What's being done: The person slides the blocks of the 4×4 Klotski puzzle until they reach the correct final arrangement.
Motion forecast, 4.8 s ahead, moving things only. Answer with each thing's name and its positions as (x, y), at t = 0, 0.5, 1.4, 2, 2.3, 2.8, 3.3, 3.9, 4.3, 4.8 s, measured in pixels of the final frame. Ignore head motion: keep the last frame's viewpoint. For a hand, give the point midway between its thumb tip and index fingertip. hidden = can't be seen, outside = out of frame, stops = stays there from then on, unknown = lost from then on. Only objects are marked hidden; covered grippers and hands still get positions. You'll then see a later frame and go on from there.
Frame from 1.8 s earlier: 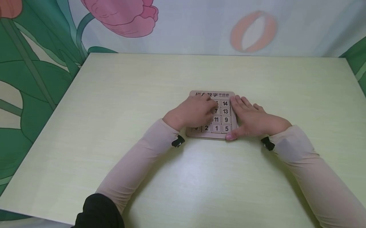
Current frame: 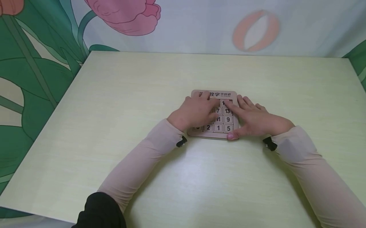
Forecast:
number 14 tile: (225, 103) (223, 103) (219, 103) (218, 103) (218, 102) (218, 102) (219, 99) stops
left hand: (216, 109) (219, 110) (219, 110) (216, 109) (213, 107) (213, 106) (214, 111) (208, 111) stops

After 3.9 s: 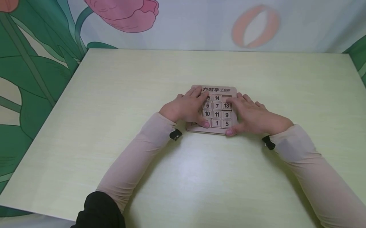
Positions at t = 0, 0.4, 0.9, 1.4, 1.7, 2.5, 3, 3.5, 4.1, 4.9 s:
number 13 tile: (226, 106) (226, 105) (226, 106) (226, 100) (226, 99) (224, 93) stops
number 9 tile: (227, 115) (227, 115) (227, 115) (227, 115) (227, 115) (227, 115) hidden hidden (225, 102) (225, 101)
number 5 tile: (227, 124) (227, 124) (227, 124) (227, 124) (227, 124) (227, 124) (227, 124) (227, 124) (227, 124) (227, 111)
left hand: (207, 108) (207, 109) (206, 109) (204, 109) (198, 107) (192, 103) unknown
right hand: (221, 116) (219, 116) (220, 115) (222, 114) (223, 113) (222, 111) (221, 115) (219, 113) (219, 115) (218, 109)

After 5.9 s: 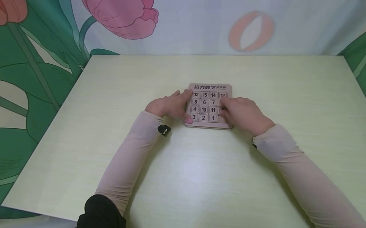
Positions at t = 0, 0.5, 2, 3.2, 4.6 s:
number 1 tile: (213, 118) (213, 118) (223, 118) hidden (222, 118)
right hand: (219, 113) (218, 110) (215, 105) (210, 115) (215, 114)

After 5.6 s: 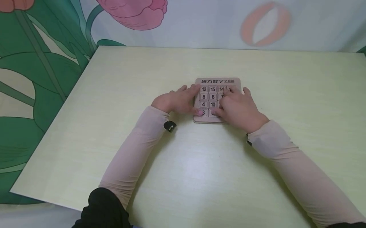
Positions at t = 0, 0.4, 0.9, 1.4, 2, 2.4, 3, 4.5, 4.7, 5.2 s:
number 2 tile: (213, 113) (223, 113) stops
number 3 tile: (204, 113) (204, 113) (213, 113) stops
number 4 tile: (204, 104) (204, 104) (204, 104) (204, 105) (204, 112) stops
number 8 tile: (204, 97) (204, 97) (204, 97) (204, 97) (204, 97) (204, 97) (204, 103) stops
number 12 tile: (204, 89) (204, 89) (204, 89) (204, 89) (204, 89) (205, 90) (204, 95) (204, 97) (204, 97) (205, 90)
right hand: (216, 113) (223, 108) (220, 102) stops

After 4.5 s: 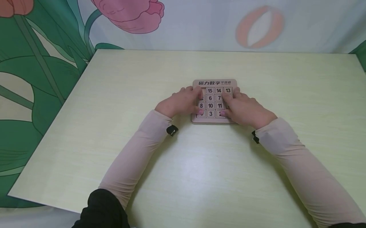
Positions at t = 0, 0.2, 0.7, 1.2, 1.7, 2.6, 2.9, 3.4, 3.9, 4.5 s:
number 15 tile: (210, 91) (210, 91) (210, 91) (210, 91) (210, 91) (208, 91) (203, 91) stops

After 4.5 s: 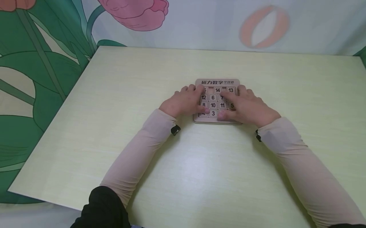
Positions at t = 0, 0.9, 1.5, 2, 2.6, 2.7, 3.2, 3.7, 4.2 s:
number 13 tile: (231, 91) (231, 90) (222, 91) stops
right hand: (215, 105) (217, 105) (217, 102) (217, 102) (222, 105) (222, 106) (219, 104) (220, 102) (224, 111)

